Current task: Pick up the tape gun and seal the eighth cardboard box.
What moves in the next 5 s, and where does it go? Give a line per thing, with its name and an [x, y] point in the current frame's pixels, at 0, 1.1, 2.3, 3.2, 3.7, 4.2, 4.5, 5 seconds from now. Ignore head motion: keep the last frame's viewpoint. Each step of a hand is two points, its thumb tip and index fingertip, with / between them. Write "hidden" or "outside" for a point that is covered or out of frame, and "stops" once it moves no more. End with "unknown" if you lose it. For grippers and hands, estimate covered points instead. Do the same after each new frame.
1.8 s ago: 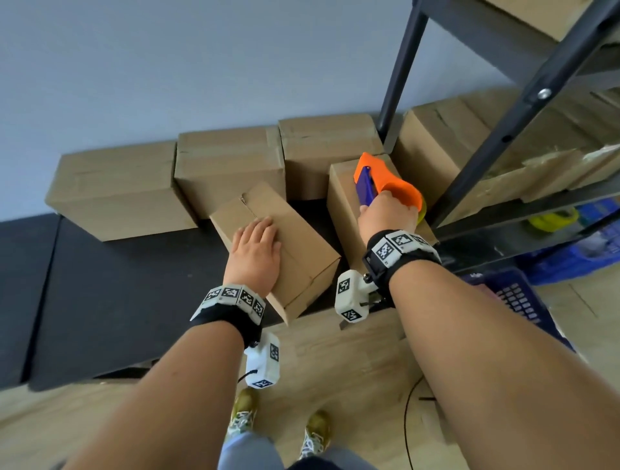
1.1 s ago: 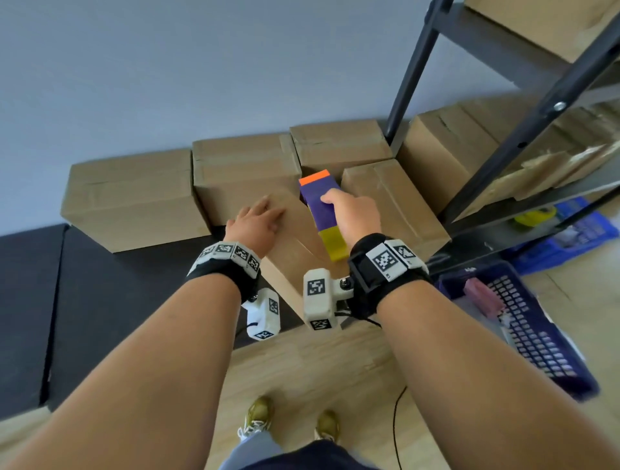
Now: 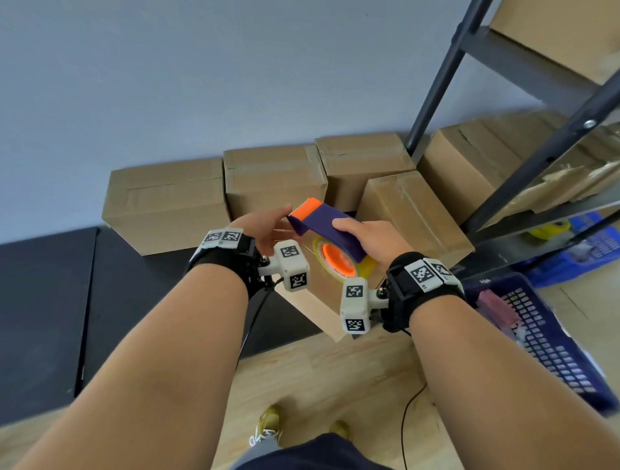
orange and purple tape gun: [330, 236] [338, 243] [334, 246] [365, 263] [367, 271] [400, 284] [411, 292] [421, 309]
small cardboard box: [310, 278] [310, 278] [310, 268] [331, 274] [339, 283] [347, 277] stops
left hand: [291, 208]/[297, 231] [259, 192]/[256, 203] [269, 227]/[267, 231] [283, 220]/[281, 226] [303, 254]/[300, 234] [297, 244]/[291, 223] stops
right hand: [336, 221]/[343, 241] [337, 224]/[350, 239] [329, 227]/[346, 244] [360, 241]/[372, 253] [357, 246]/[366, 263] [394, 269]/[403, 281] [409, 279]/[416, 289] [420, 295]/[432, 307]

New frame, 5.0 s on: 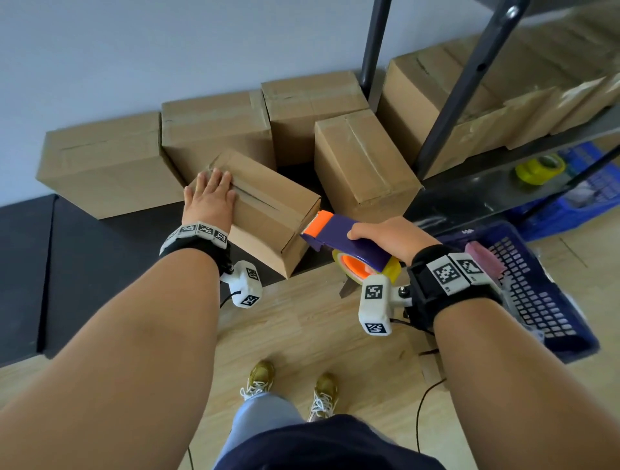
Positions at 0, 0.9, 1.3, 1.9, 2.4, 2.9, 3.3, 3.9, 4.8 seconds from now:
orange and purple tape gun: [350, 246] [339, 247] [355, 258] [332, 246] [336, 266] [344, 254] [340, 229] [323, 198] [317, 202]
small cardboard box: [260, 211] [249, 208] [251, 207] [246, 207] [248, 202] [246, 201] [246, 212] [217, 225] [222, 224]
left hand: [230, 188]/[225, 169] [285, 204]/[277, 182] [286, 205]/[277, 182] [301, 213]/[276, 183] [299, 216]/[275, 184] [304, 214]/[281, 184] [259, 206]/[260, 183] [246, 204]/[217, 204] [274, 195]/[280, 198]
right hand: [347, 232]/[362, 244] [331, 233]/[348, 252] [344, 246]/[362, 261] [318, 231]/[338, 242] [324, 252]/[345, 262] [335, 238]/[358, 249] [331, 203]/[350, 221] [316, 176]/[330, 197] [312, 178]/[321, 202]

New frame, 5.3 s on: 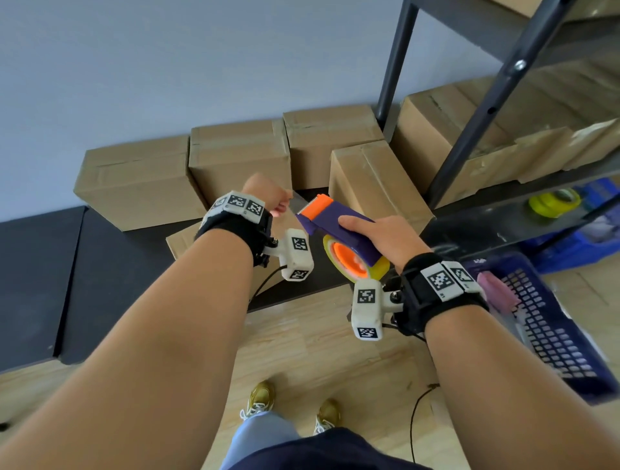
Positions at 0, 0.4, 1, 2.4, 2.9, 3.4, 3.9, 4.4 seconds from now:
orange and purple tape gun: [341, 235] [354, 252] [333, 256] [329, 252] [343, 275] [332, 260] [335, 254] [350, 275]
small cardboard box: [240, 247] [240, 247] [240, 247] [228, 241] [233, 241] stops
left hand: [280, 197]/[281, 198] [265, 175]/[261, 179] [266, 180]/[264, 183] [287, 205]/[293, 209] [292, 211]/[297, 211] [292, 213]/[297, 211] [293, 216]/[297, 209] [307, 222]/[298, 216]
right hand: [342, 218]/[351, 242] [350, 234]/[363, 253] [328, 240]/[341, 263] [324, 235]/[338, 256] [339, 261]/[348, 282] [321, 242]/[341, 261] [331, 234]/[336, 253] [340, 259]/[353, 273]

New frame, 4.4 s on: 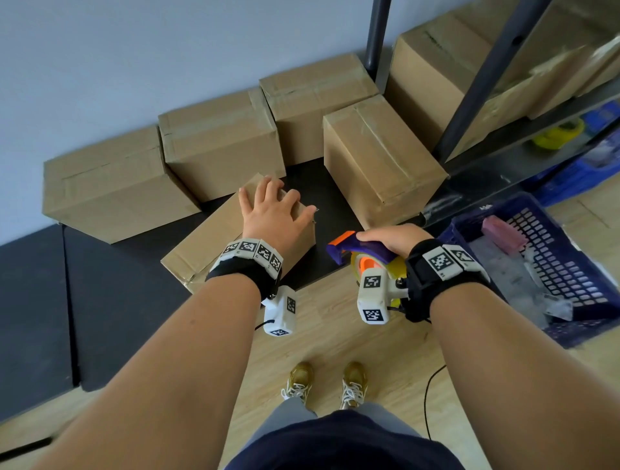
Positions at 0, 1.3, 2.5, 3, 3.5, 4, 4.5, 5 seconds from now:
orange and purple tape gun: [366, 254] [374, 247] [342, 219] [336, 206] [329, 198] [314, 196] [303, 206] [320, 212]
small cardboard box: [238, 242] [236, 244] [252, 261] [239, 258] [228, 256] [220, 253] stops
left hand: [312, 205]/[299, 198] [310, 198]/[314, 181] [256, 236]/[247, 211] [234, 221]/[207, 229] [269, 224]/[244, 199] [242, 161]/[266, 195] [263, 186]/[268, 192] [263, 156]/[258, 170]
right hand: [354, 239]/[369, 251] [361, 231]/[382, 241] [333, 194]/[357, 208] [329, 183]/[348, 206] [319, 173]/[338, 197] [309, 173]/[320, 194] [295, 182]/[311, 210] [313, 187]/[334, 217]

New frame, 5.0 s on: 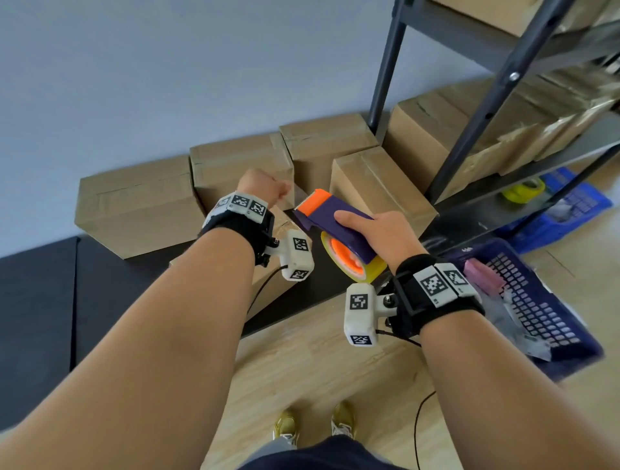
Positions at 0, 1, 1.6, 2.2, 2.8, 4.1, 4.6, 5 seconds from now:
orange and purple tape gun: [339, 233] [346, 267] [344, 266] [342, 269] [338, 264] [340, 265] [343, 257] [361, 288]
small cardboard box: [247, 271] [247, 271] [251, 262] [244, 259] [238, 258] [242, 261] stops
left hand: [287, 186]/[283, 197] [271, 189]/[266, 198] [269, 194]/[265, 203] [269, 190]/[262, 189] [289, 215]/[277, 197] stops
right hand: [335, 212]/[350, 238] [341, 249]/[357, 272] [340, 250]/[354, 271] [339, 250]/[352, 272] [334, 247]/[347, 269] [336, 248]/[349, 264] [338, 241]/[357, 250] [347, 274]/[371, 286]

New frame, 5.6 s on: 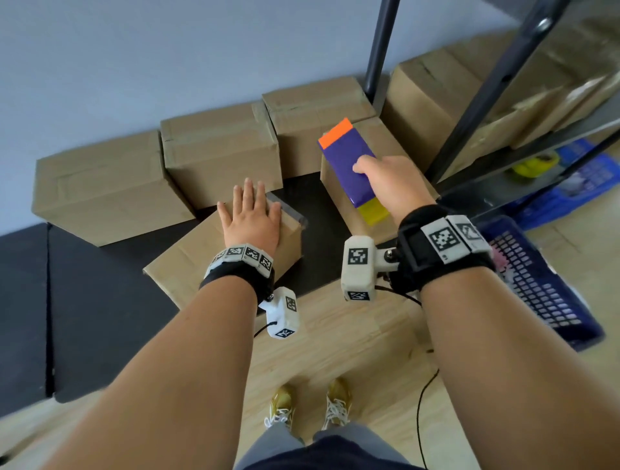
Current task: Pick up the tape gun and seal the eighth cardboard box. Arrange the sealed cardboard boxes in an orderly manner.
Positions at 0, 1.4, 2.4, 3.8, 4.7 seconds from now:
orange and purple tape gun: [353, 169] [384, 160] stops
small cardboard box: [225, 258] [245, 259] [279, 271] [261, 257] [235, 217]
left hand: [275, 202]/[259, 180] [253, 201]/[247, 185] [242, 205]/[255, 203] [264, 195]/[263, 195] [188, 212]/[174, 198]
right hand: [357, 164]/[360, 183] [308, 224]/[309, 221] [311, 206]/[299, 199] [275, 206]/[278, 201] [290, 212]/[294, 230]

